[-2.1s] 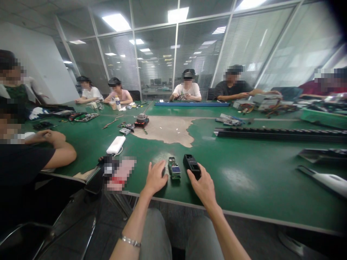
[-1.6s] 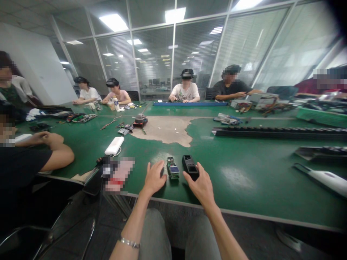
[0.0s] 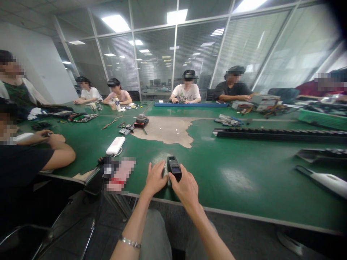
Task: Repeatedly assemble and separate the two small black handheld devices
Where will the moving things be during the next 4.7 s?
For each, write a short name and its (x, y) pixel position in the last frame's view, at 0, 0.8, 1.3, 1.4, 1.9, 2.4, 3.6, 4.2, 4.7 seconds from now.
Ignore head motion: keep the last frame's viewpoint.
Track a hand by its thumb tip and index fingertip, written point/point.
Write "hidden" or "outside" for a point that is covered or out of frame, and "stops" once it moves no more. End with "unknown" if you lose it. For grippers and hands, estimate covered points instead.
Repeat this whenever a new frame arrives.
black handheld device casing: (174, 168) (174, 169) (182, 156) (187, 158) (193, 167) (192, 167) (176, 161) (173, 165) (174, 166)
left hand: (167, 175)/(167, 162) (167, 174)/(167, 162) (165, 178)/(167, 163) (167, 179)/(168, 163) (177, 183)/(166, 161) (176, 182)/(166, 161) (166, 176)/(164, 159) (163, 175)/(163, 159) (167, 174)/(168, 163)
right hand: (173, 173)/(181, 164) (172, 175)/(180, 166) (182, 165)/(187, 157) (187, 165)/(192, 158) (192, 173)/(198, 166) (191, 174)/(201, 165) (174, 166)/(183, 158) (169, 169)/(180, 159) (170, 172)/(177, 164)

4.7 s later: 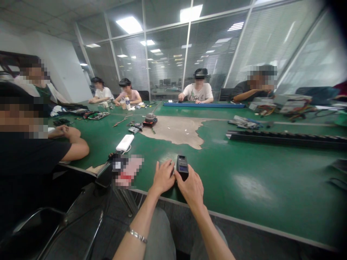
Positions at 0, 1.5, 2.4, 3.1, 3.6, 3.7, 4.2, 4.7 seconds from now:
black handheld device casing: (183, 166) (201, 169) (189, 163) (181, 167) (182, 168) (182, 168) (187, 160) (200, 168)
left hand: (175, 173)/(176, 163) (184, 179)/(174, 160) (179, 173)/(170, 156) (173, 165)/(167, 155) unknown
right hand: (178, 172)/(186, 165) (198, 175)/(208, 166) (187, 168)/(196, 159) (179, 173)/(188, 162) (178, 175)/(187, 163) (179, 175)/(186, 164) (186, 167)/(191, 158) (199, 175)/(206, 166)

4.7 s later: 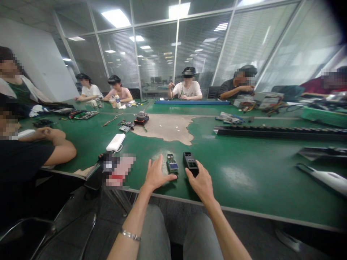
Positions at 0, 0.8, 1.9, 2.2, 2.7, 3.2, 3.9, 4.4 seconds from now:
black handheld device casing: (190, 163) (191, 165) (174, 160) (171, 160) (172, 164) (173, 164) (192, 163) (190, 164)
left hand: (176, 176)/(163, 155) (175, 178)/(162, 155) (164, 163)/(160, 155) (164, 163)/(160, 155) (167, 164)/(164, 158) stops
right hand: (189, 169)/(196, 161) (188, 170)/(199, 161) (172, 165)/(178, 159) (169, 165)/(177, 159) (169, 170)/(179, 159) (172, 172)/(178, 160) (191, 170)/(199, 160) (187, 171)/(200, 161)

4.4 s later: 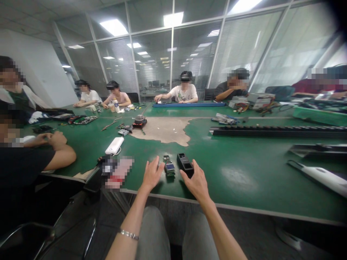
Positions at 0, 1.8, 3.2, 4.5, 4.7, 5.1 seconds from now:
black handheld device casing: (185, 164) (183, 163) (167, 163) (185, 162) stops

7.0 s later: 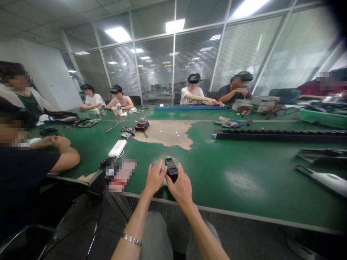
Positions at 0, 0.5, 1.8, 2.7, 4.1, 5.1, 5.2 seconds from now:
black handheld device casing: (171, 168) (172, 169) (191, 169) (192, 169) (171, 167) stops
right hand: (169, 175)/(180, 163) (171, 176)/(176, 167) (190, 175)/(199, 167) (189, 175)/(200, 167) (171, 173)/(178, 163) (166, 175)/(179, 164) (167, 175)/(179, 164)

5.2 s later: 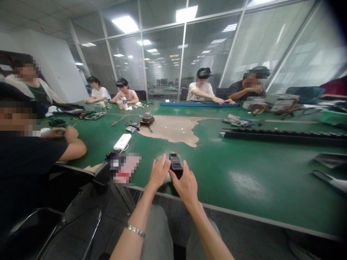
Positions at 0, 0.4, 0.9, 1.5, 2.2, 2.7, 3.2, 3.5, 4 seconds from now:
black handheld device casing: (176, 164) (175, 163) (194, 159) (196, 166) (196, 166) (192, 162) (177, 159) (175, 162) (175, 165)
right hand: (172, 171)/(185, 161) (174, 168)/(182, 161) (194, 164)/(202, 158) (194, 171)/(203, 164) (192, 172)/(205, 164) (192, 169)/(198, 163) (176, 165)/(182, 158) (174, 167)/(180, 160) (172, 171)/(183, 161)

